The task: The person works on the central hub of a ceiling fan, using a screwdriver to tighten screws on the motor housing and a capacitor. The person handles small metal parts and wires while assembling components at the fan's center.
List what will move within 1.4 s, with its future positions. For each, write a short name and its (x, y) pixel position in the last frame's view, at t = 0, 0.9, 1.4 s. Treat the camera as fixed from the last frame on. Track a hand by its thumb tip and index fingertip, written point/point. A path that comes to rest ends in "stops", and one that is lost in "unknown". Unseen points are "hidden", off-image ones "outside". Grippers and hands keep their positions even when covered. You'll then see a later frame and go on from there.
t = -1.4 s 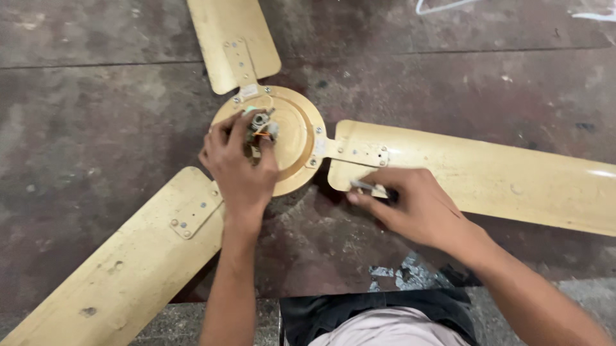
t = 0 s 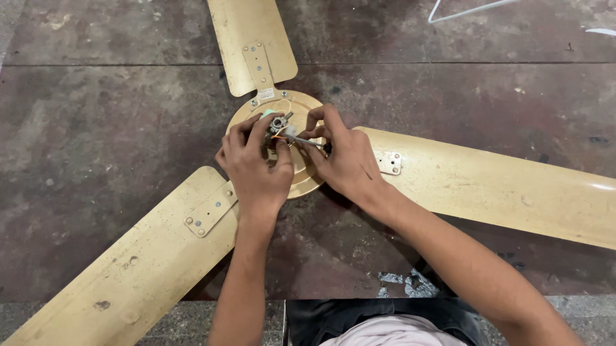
screwdriver with dark handle: (314, 144) (319, 136) (420, 241)
right hand: (304, 144)/(314, 117) (309, 141)/(316, 113) (416, 238)/(411, 218)

